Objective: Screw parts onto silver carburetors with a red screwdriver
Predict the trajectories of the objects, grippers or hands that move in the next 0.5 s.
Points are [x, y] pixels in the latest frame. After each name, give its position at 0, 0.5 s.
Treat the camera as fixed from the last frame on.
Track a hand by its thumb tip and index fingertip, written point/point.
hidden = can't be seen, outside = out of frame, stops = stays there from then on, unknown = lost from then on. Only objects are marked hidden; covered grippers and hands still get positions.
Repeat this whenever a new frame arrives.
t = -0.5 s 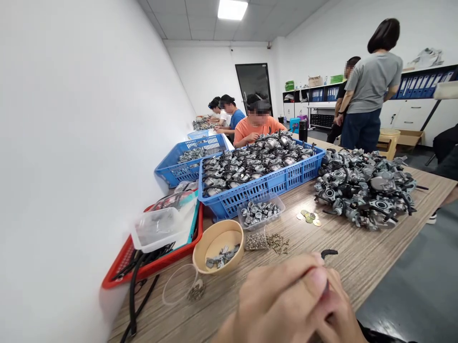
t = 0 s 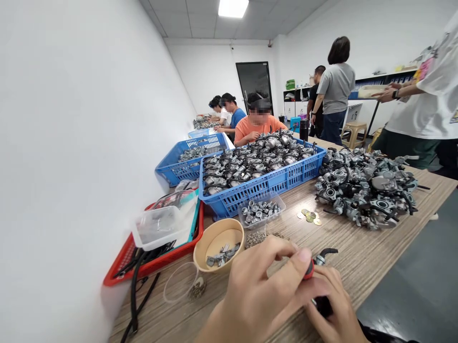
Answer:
left hand: [322, 282]/[309, 252] [318, 298]/[319, 261]

